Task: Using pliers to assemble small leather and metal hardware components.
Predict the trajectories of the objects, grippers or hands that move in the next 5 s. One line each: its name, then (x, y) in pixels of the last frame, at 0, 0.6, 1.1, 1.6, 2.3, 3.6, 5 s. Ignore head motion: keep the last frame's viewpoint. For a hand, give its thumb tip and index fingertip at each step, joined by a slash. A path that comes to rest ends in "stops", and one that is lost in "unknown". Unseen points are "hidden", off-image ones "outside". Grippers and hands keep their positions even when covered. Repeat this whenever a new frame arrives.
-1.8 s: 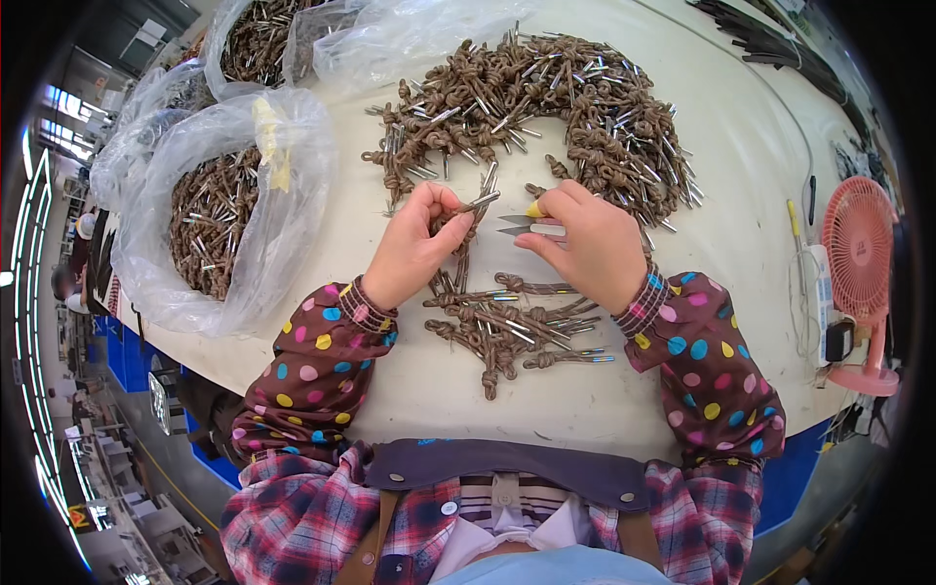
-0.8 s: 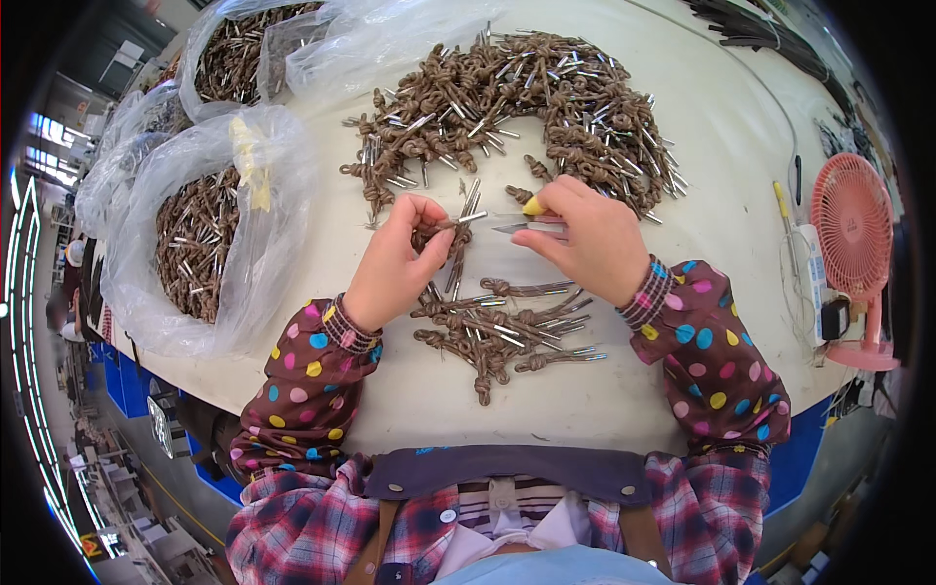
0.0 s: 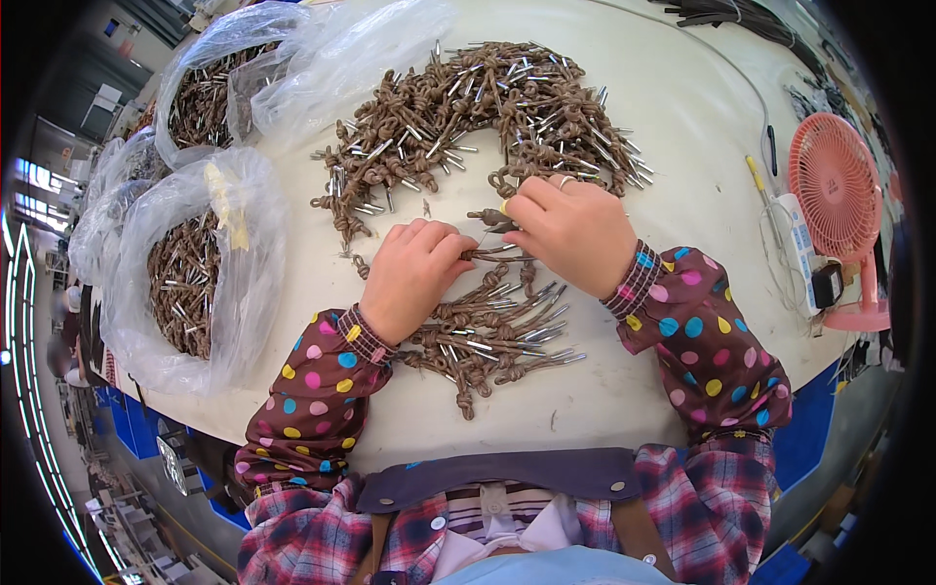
small metal snips with pink handles: (512, 227) (551, 201) (546, 204) (481, 262) (575, 248) (516, 254) (531, 276)
knotted brown cord with metal tips: (483, 254) (494, 254) (494, 254) (449, 272) (436, 262) hidden hidden
knotted brown cord with metal tips: hidden (517, 209) (509, 207) (471, 241) (471, 241) (488, 268) (484, 293)
left hand: (465, 266)/(468, 245) (483, 219)/(487, 185) (491, 230)/(492, 210) (447, 281)/(443, 261) (445, 276)/(448, 252) (479, 282)/(482, 259) (467, 295)/(472, 291)
right hand: (515, 234)/(524, 218) (548, 217)/(557, 201) (546, 219)/(558, 198) (505, 261)/(502, 258) (568, 259)/(585, 237) (534, 257)/(534, 251) (549, 282)/(551, 279)

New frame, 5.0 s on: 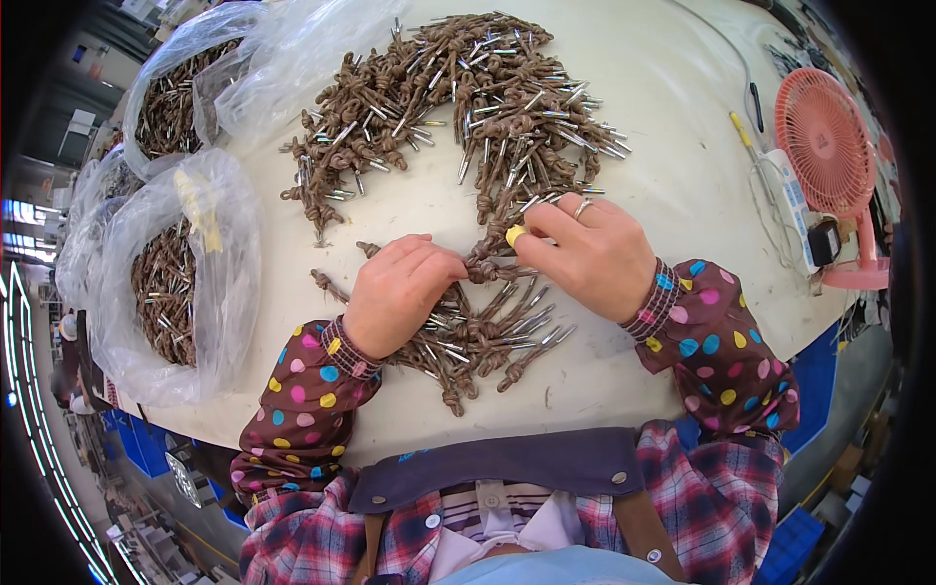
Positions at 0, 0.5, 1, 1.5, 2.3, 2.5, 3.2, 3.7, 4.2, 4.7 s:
small metal snips with pink handles: (515, 249) (496, 228) (508, 258) (492, 249) (528, 242) (517, 242) (475, 234) (510, 223) (461, 244) (444, 245)
small bunch of knotted brown cords: (494, 241) (470, 265) (460, 262) (450, 256) (471, 250) (458, 243) (446, 240) (412, 243) stops
left hand: (450, 274)/(455, 269) (432, 288)/(440, 280) (426, 263)/(432, 254) (423, 259)/(420, 246) (457, 255)/(450, 240) (450, 258)/(442, 240) (444, 256)/(433, 239) (429, 244)/(415, 233) (416, 246)/(411, 232) (406, 236)/(414, 233)
right hand: (534, 254)/(536, 250) (502, 239)/(506, 218) (505, 274)/(511, 249) (483, 263)/(495, 237) (525, 252)/(534, 226) (515, 253)/(526, 227) (479, 243)/(488, 225) (504, 236)/(520, 212) (457, 258)/(473, 233) (449, 259)/(460, 236)

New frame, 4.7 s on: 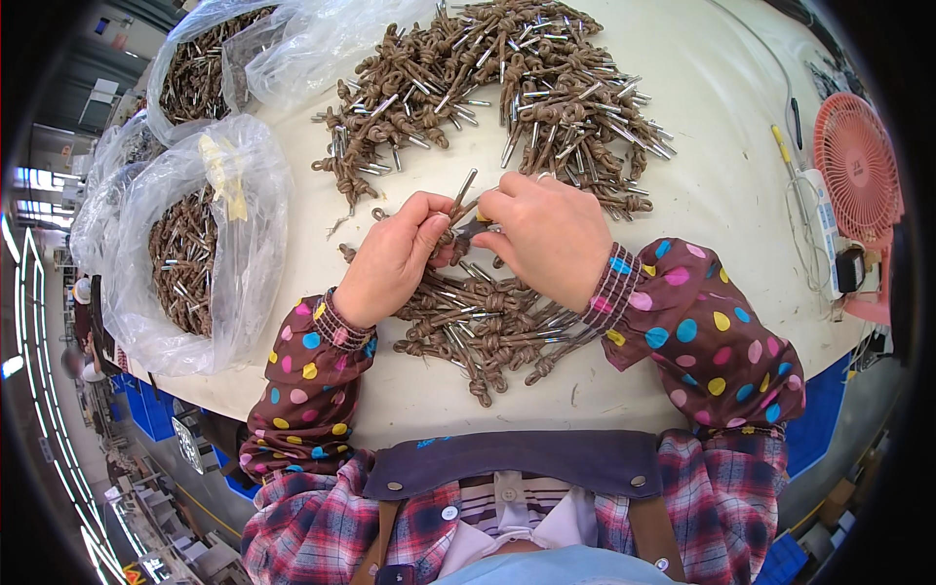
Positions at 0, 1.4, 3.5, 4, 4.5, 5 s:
small metal snips with pink handles: (480, 228) (602, 211) (618, 160) (595, 178) (548, 179) (507, 210)
small bunch of knotted brown cords: (449, 230) (505, 257) hidden hidden hidden hidden
bunch of knotted brown cords with metal tips: hidden hidden (537, 140) (440, 117) (431, 181) (409, 204)
left hand: (442, 216)/(449, 214) (497, 284)/(493, 255) (539, 163)/(523, 131) (409, 111)/(415, 101) (418, 183)/(425, 168) (423, 214)/(423, 184)
right hand: (485, 243)/(497, 220) (593, 220)/(611, 197) (616, 176)/(634, 155) (593, 193)/(608, 170) (545, 198)/(561, 170) (509, 219)/(508, 195)

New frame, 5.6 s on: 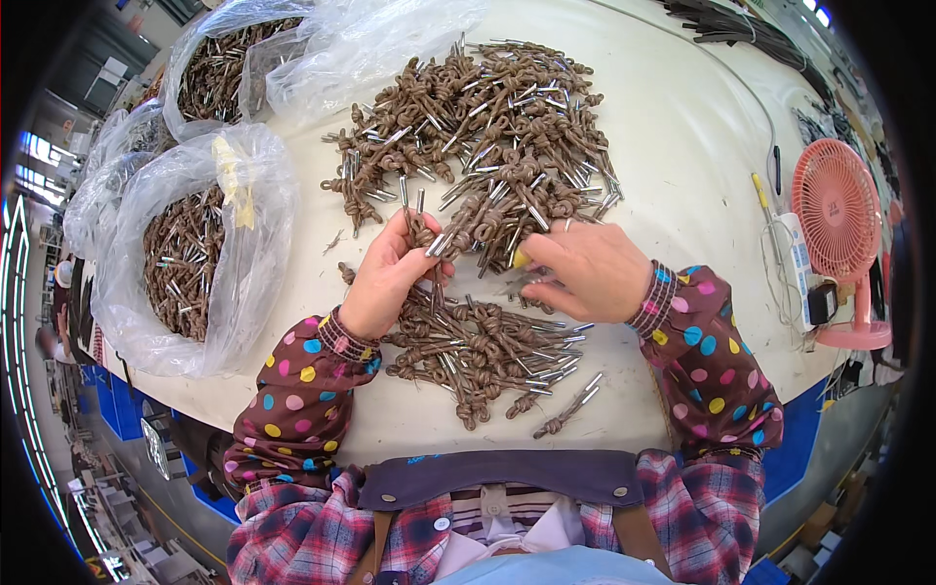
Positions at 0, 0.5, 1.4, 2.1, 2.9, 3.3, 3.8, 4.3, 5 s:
small metal snips with pink handles: (538, 278) (523, 239) (520, 216) (510, 228) (531, 253) (503, 261) (582, 242) (553, 253) (515, 258)
bunch of knotted brown cords with metal tips: (424, 237) (439, 240) (443, 213) (434, 219) (442, 249) (436, 253) (478, 263) (434, 247) (426, 244)
left hand: (442, 253)/(442, 232) (455, 254)/(461, 250) (473, 223)/(471, 210) (461, 232)/(459, 219) (446, 263)/(465, 237) (439, 264)/(464, 241) (481, 274)/(477, 249) (460, 256)/(446, 243) (454, 245)/(439, 238)
right hand: (530, 289)/(534, 259) (520, 258)/(525, 223) (534, 216)/(533, 209) (507, 240)/(520, 223) (531, 267)/(545, 245) (509, 268)/(521, 252) (582, 255)/(597, 237) (553, 269)/(570, 250) (527, 264)/(528, 249)

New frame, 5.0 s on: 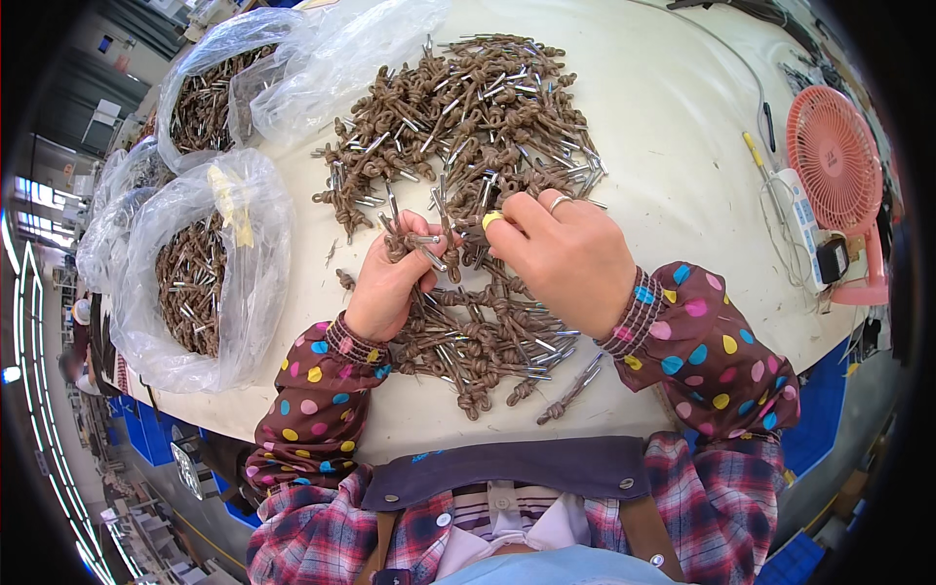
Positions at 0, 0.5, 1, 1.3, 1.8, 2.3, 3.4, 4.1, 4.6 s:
small metal snips with pink handles: (496, 246) (550, 219) (539, 237) (534, 237) (543, 243) (561, 230) (560, 213) (520, 209) (503, 211)
bunch of knotted brown cords with metal tips: (412, 243) (423, 242) (455, 244) (466, 251) (476, 263) (410, 309) hidden hidden hidden
handful of knotted brown cords with metal tips: hidden hidden hidden hidden hidden hidden hidden (449, 229) (429, 216)
left hand: (439, 240)/(424, 235) (424, 250)/(429, 207) (467, 245)/(461, 229) (476, 259)/(480, 231) (466, 268)/(492, 241) (396, 312)/(415, 282) (497, 226)/(488, 180) (455, 238)/(452, 221) (421, 222)/(427, 205)
right hand: (510, 250)/(507, 235) (557, 233)/(567, 221) (557, 234)/(556, 228) (554, 237)/(551, 229) (562, 242)/(564, 238) (574, 245)/(577, 226) (561, 228)/(572, 201) (526, 225)/(521, 173) (490, 239)/(505, 179)

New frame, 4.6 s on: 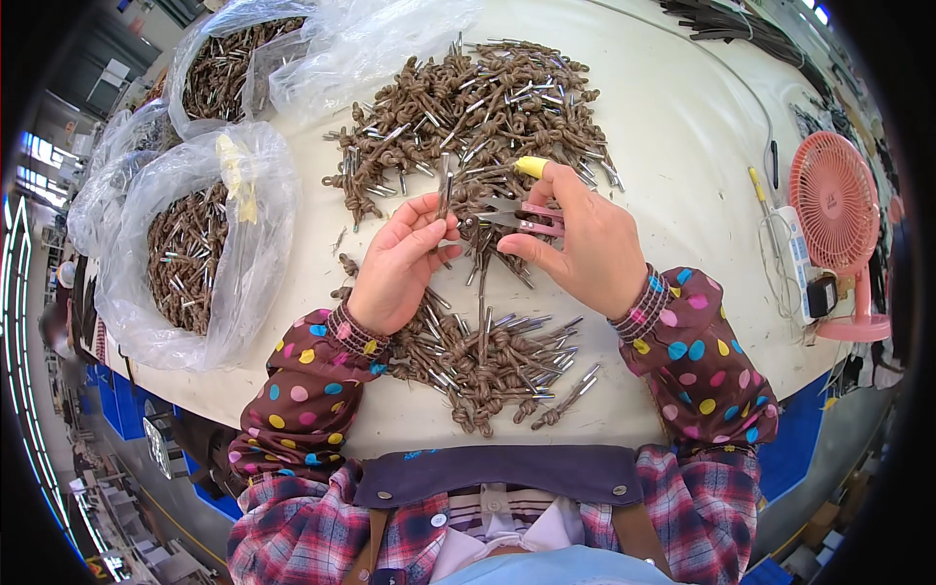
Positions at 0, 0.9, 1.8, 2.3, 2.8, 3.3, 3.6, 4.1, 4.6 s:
small metal snips with pink handles: (521, 215) (477, 261) (496, 222) (449, 222) (436, 223) (427, 223) (432, 218) (438, 253) (429, 235)
handful of knotted brown cords with metal tips: (443, 212) (423, 247) (382, 216) (370, 225) (351, 231) (349, 232) (346, 228) (343, 231) (339, 230)
left hand: (436, 217)/(442, 200) (428, 238)/(440, 230) (397, 210)/(411, 213) (377, 221)/(391, 226) (355, 224)/(371, 226) (354, 224)/(372, 225) (353, 224)/(371, 225) stops
right hand: (505, 241)/(527, 184) (501, 260)/(505, 257) (491, 243)/(517, 219) (457, 231)/(466, 221) (444, 238)/(457, 222) (439, 232)/(445, 221) (446, 228)/(454, 218) (443, 269)/(455, 246) (430, 251)/(447, 228)

